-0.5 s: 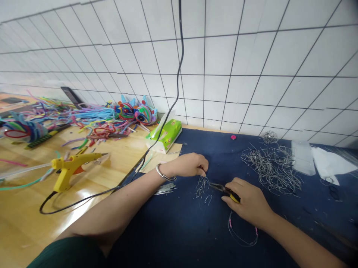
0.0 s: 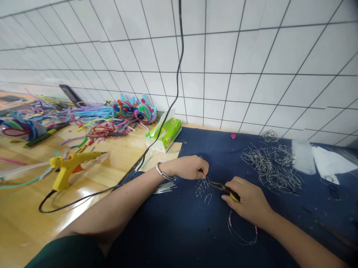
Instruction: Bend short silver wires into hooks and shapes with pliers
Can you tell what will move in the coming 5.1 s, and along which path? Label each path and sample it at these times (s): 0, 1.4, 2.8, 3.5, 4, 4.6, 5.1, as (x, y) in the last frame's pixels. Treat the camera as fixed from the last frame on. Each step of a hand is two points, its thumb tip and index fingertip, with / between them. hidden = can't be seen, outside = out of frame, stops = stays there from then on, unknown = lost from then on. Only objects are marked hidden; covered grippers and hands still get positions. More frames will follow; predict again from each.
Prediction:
yellow-handled pliers: (227, 191) (227, 190) (235, 181) (231, 184) stops
cluster of small wire hooks: (203, 183) (202, 182) (202, 182) (202, 165) (200, 179) (202, 170) (204, 170)
left hand: (204, 176)/(204, 178) (199, 164)/(202, 168) (209, 179)/(208, 177) (199, 166)/(199, 165) (200, 177)/(201, 179) (199, 165)/(201, 168) (201, 164)/(202, 164)
right hand: (227, 196)/(226, 190) (227, 196)/(226, 191) (231, 187)/(231, 184) (228, 191)/(229, 187) stops

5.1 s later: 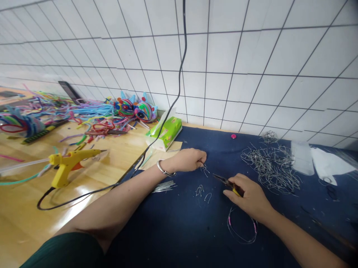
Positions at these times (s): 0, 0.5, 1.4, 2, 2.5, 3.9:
yellow-handled pliers: (230, 185) (232, 182) (233, 181) (232, 182) (229, 194) (218, 178)
cluster of small wire hooks: (204, 169) (203, 166) (201, 161) stops
left hand: (201, 164)/(202, 164) (205, 169)/(208, 171) (210, 192)/(208, 195) (207, 176)/(209, 178) (186, 161)/(190, 156) (186, 165)/(187, 165)
right hand: (228, 191)/(229, 187) (229, 187)/(229, 184) (229, 187)/(230, 183) (230, 189)/(230, 184) (233, 199)/(233, 195) (221, 182)/(225, 178)

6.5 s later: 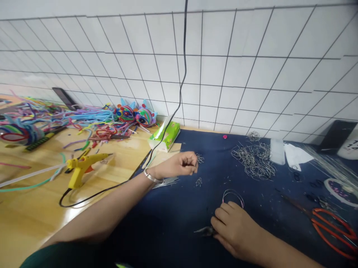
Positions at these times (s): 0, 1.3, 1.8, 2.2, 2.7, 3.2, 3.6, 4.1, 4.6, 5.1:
yellow-handled pliers: (210, 232) (229, 219) stops
bent silver wire piece: hidden hidden hidden hidden hidden hidden hidden (247, 159) (233, 168) (227, 170)
left hand: (194, 170)/(194, 169) (203, 207)/(206, 211) (203, 213)/(201, 213) (206, 201)/(203, 203) (210, 201)/(207, 204) (211, 199)/(207, 203) (211, 199)/(207, 202) (212, 195)/(211, 200) (230, 165)/(233, 163) (226, 169)/(230, 171)
right hand: (218, 235)/(216, 229) (216, 201)/(215, 203) (222, 195)/(222, 202) (221, 197)/(220, 203) (220, 205)/(220, 204) (247, 165)/(243, 162) (243, 157)/(241, 159) (251, 154)/(248, 157) (236, 166)/(234, 169) (228, 171)/(227, 174)

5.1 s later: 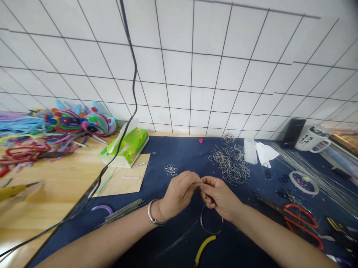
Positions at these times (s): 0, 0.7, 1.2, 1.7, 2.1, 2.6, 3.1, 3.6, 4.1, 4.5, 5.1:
bent silver wire piece: (199, 185) (196, 183) (196, 185) (200, 185) (198, 183) (196, 183) (191, 181) (189, 183) (193, 188) (193, 187) (198, 180)
curved silver wire piece: hidden hidden hidden hidden hidden hidden hidden (210, 147) (208, 158) (201, 171) (199, 176)
left hand: (198, 183)/(203, 185) (194, 173)/(194, 178) (195, 173)/(195, 178) (201, 180)/(200, 181) (198, 177)/(196, 180) (194, 175)/(193, 178) (190, 166)/(191, 169) (188, 167)/(190, 171) (192, 172)/(194, 175) (194, 175)/(195, 177) (197, 177)/(198, 180)
right hand: (200, 185)/(200, 188) (200, 187)/(199, 192) (199, 189)/(199, 194) (201, 187)/(202, 192) (200, 188)/(199, 192) (199, 189)/(199, 192) (211, 159)/(209, 160) (213, 148)/(213, 149) (214, 161)/(213, 160) (206, 181)/(198, 177) (208, 185)/(201, 184)

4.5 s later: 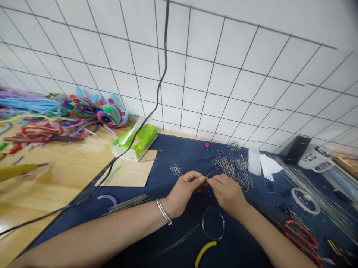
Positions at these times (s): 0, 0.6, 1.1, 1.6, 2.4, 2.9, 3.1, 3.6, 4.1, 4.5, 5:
bent silver wire piece: (202, 189) (207, 183) (204, 181) (201, 178) (211, 185) (212, 185) (213, 185) (216, 184) (217, 183) (216, 185) (212, 190)
curved silver wire piece: (209, 175) (208, 180) (205, 181) (201, 178) (211, 184) (213, 184) (214, 184) (216, 183) (217, 182) (217, 184) (212, 189)
left hand: (204, 177)/(204, 180) (207, 180)/(207, 183) (204, 174)/(204, 176) (203, 168)/(204, 171) (212, 184)/(209, 184) (212, 188)/(211, 192) (213, 189)/(212, 193) (213, 189)/(214, 192) (215, 193)/(216, 191) stops
right hand: (214, 186)/(206, 181) (215, 190)/(208, 188) (211, 188)/(205, 187) (205, 188)/(201, 188) (214, 186)/(212, 187) (216, 184)/(215, 189) (218, 182)/(216, 186) (221, 178)/(219, 180) (221, 176)/(219, 178) (222, 175)/(219, 178) (217, 183)/(216, 181)

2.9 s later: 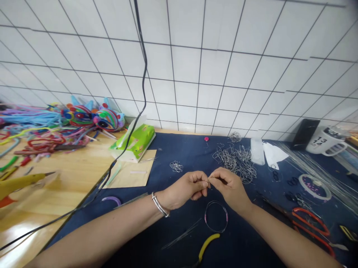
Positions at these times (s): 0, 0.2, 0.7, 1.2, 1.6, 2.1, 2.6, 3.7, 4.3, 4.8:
left hand: (209, 183)/(208, 186) (210, 183)/(210, 187) (210, 183)/(211, 186) (211, 187)/(213, 185) (211, 187)/(214, 185) (210, 187)/(213, 186) (210, 190)/(211, 188) (207, 179)/(210, 185) (210, 184)/(210, 186) (210, 189)/(207, 189)
right hand: (212, 178)/(212, 183) (214, 176)/(213, 180) (218, 171)/(216, 174) (217, 169)/(216, 172) (218, 168)/(216, 171) (214, 176)/(213, 175) (216, 171)/(216, 172) (218, 169)/(218, 169) (212, 177)/(211, 177) (211, 179)/(212, 180)

